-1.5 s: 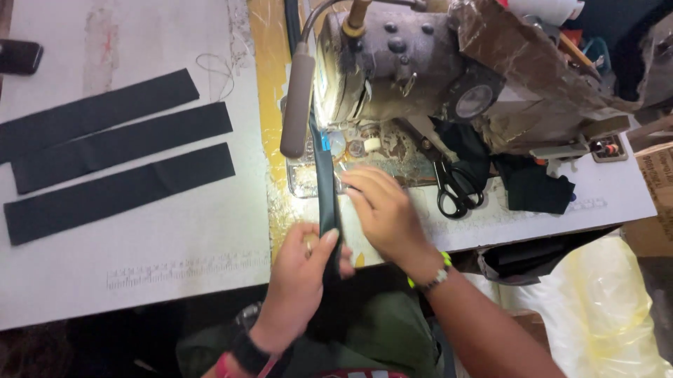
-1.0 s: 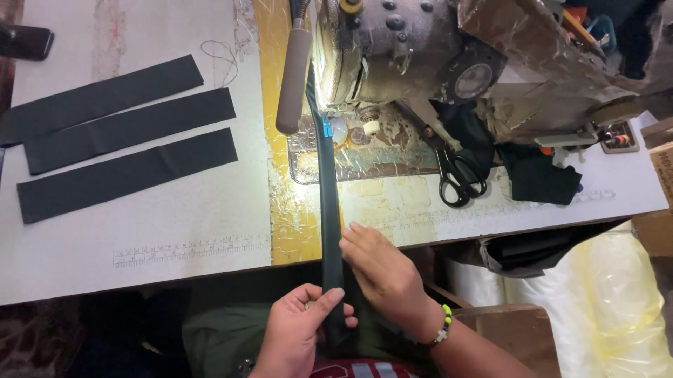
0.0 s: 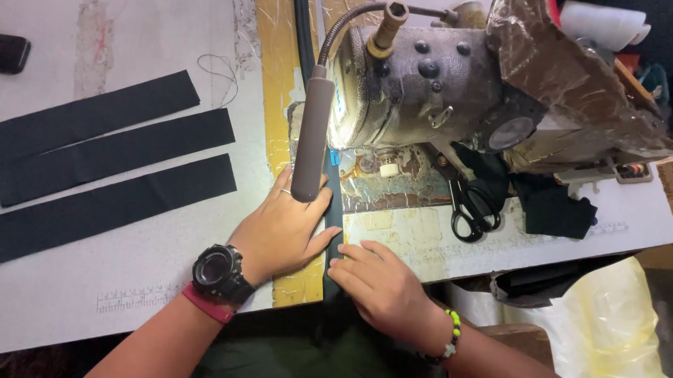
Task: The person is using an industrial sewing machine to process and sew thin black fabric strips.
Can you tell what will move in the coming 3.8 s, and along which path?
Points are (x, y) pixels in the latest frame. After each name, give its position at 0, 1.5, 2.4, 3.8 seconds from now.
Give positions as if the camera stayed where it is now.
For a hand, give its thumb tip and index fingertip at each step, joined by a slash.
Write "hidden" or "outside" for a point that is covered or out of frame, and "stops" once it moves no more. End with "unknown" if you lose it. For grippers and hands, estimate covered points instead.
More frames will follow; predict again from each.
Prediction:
black fabric strip: (334, 226) (340, 233) (347, 234) (332, 171)
left hand: (339, 228)/(330, 193) (338, 279)/(344, 291) (339, 282)/(337, 295) (323, 210)/(327, 199)
right hand: (351, 278)/(333, 272) (361, 269)/(348, 263) (360, 297)/(350, 291) (331, 223)/(329, 221)

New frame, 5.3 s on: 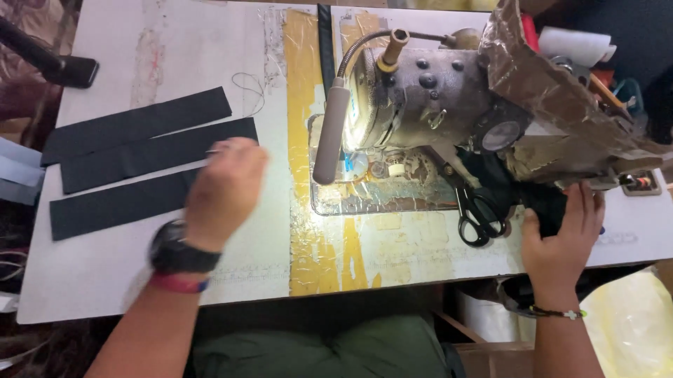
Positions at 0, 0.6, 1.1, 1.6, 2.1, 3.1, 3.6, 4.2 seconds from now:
black fabric strip: (147, 197) (192, 261) (321, 325) (346, 272) (341, 263) (348, 242) (350, 225) (352, 224)
left hand: (268, 169)/(270, 164) (256, 288)/(265, 284) (326, 321)/(315, 308) (340, 253)/(335, 235) (337, 224)/(332, 226) (347, 182)/(346, 188) stops
right hand: (533, 211)/(573, 185) (401, 299)/(397, 270) outside/(300, 349) (337, 305)/(330, 308) (346, 307)/(357, 290) (364, 287)/(353, 278) (361, 267)/(350, 256) (362, 263)/(350, 254)

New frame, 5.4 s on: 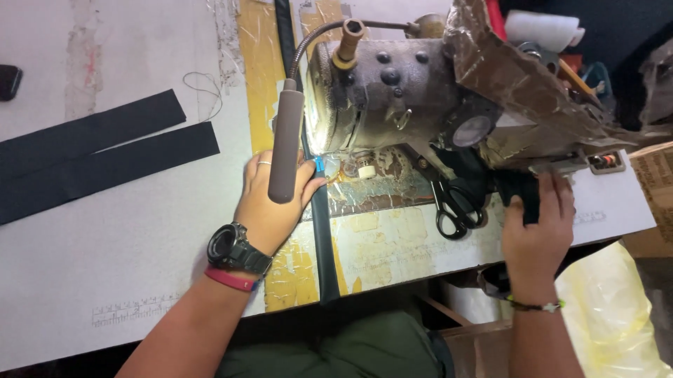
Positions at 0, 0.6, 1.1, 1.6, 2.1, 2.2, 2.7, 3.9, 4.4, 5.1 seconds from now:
black fabric strip: (324, 239) (327, 248) (323, 280) (327, 290) (327, 281) (325, 284) (321, 255) (308, 256) (319, 281) (326, 281)
left hand: (323, 180)/(310, 167) (335, 287)/(321, 276) (329, 342)/(332, 345) (334, 359)/(334, 368) (343, 370)/outside (335, 352)/(324, 349) (332, 236)/(316, 198) (304, 315)/(313, 294) (313, 342)/(319, 328) (336, 342)/(337, 360)
right hand: (515, 200)/(529, 181) (356, 329)/(376, 338) outside (354, 322)/(347, 311) (344, 334)/(324, 315) (342, 333)/(321, 314) (332, 326)/(319, 312) (330, 283)/(323, 276) outside (358, 315)/(350, 310)

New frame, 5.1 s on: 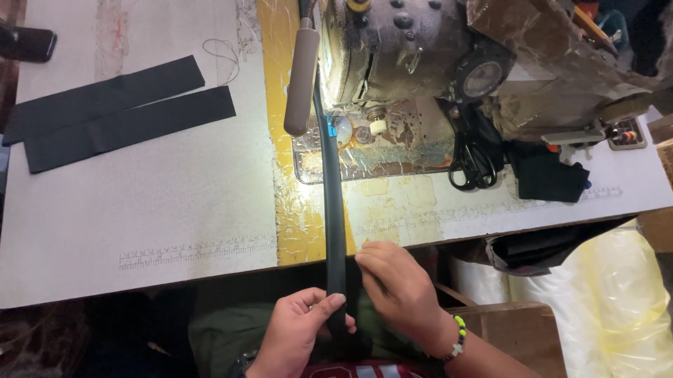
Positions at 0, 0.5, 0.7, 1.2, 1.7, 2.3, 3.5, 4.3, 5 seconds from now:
black fabric strip: (334, 231) (335, 208) (331, 207) (332, 202) (331, 180) (329, 178) (325, 204) (331, 208) (330, 184)
left hand: (343, 296)/(343, 312) (340, 228)/(334, 211) (340, 203)/(337, 167) (333, 192)/(324, 178) (332, 192)/(323, 186) (330, 190)/(326, 175) (322, 242)/(329, 252) (330, 281)/(336, 291) (336, 185)/(324, 167)
right hand: (364, 266)/(356, 261) (346, 273)/(330, 261) (346, 274)/(331, 262) (343, 266)/(331, 256) (338, 227)/(330, 226) (341, 235)/(327, 227) (362, 239)/(358, 235) (355, 258)/(341, 244) (343, 264)/(327, 251)

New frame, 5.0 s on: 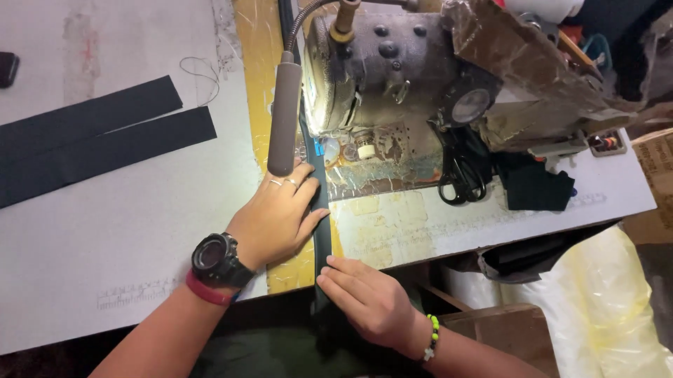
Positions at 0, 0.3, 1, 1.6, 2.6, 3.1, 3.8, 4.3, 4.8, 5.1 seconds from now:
black fabric strip: (321, 210) (316, 200) (313, 197) (319, 187) (321, 187) (317, 167) (311, 157) (290, 42) (285, 23) (285, 23)
black fabric strip: (105, 156) (105, 156) (105, 156) (105, 156) (105, 156) (105, 156) (105, 156) (105, 156) (105, 156) (178, 219)
left hand: (326, 209)/(314, 190) (326, 212)/(315, 193) (313, 196)/(300, 184) (325, 236)/(331, 253) (325, 200)/(317, 190) (318, 196)/(307, 201) (316, 196)/(321, 181) (312, 181)/(309, 185) (230, 132)/(236, 134) (220, 211)/(229, 214)
right hand: (337, 296)/(321, 282) (328, 281)/(317, 275) (319, 191)/(310, 188) (339, 225)/(329, 219) (335, 265)/(327, 259) (328, 220)/(323, 223) (323, 192)/(321, 177) (521, 179)/(540, 152) (517, 183)/(544, 154) (515, 182)/(544, 154)

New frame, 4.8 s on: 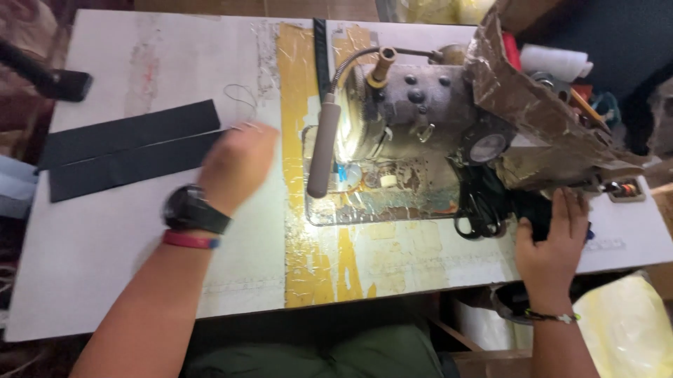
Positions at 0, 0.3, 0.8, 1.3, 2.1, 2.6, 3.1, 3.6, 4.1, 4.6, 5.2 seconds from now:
black fabric strip: (142, 165) (205, 226) (208, 234) (205, 233) (225, 229) (196, 222) (124, 206) (354, 268) (344, 260) (341, 265) (335, 263)
black fabric strip: (130, 133) (130, 133) (130, 133) (133, 130) (164, 162) stops
left hand: (262, 150)/(267, 152) (245, 221)/(253, 225) (265, 218)/(257, 221) (177, 153)/(149, 123) (259, 225)/(256, 240) unknown
right hand: (531, 219)/(558, 192) (529, 217)/(559, 192) (531, 218)/(558, 193) (530, 219)/(558, 191) (530, 220)/(560, 194) (529, 235)/(537, 221) outside (338, 307)/(339, 289) (341, 301)/(339, 306) (336, 304)/(342, 307) (339, 312)/(372, 316)

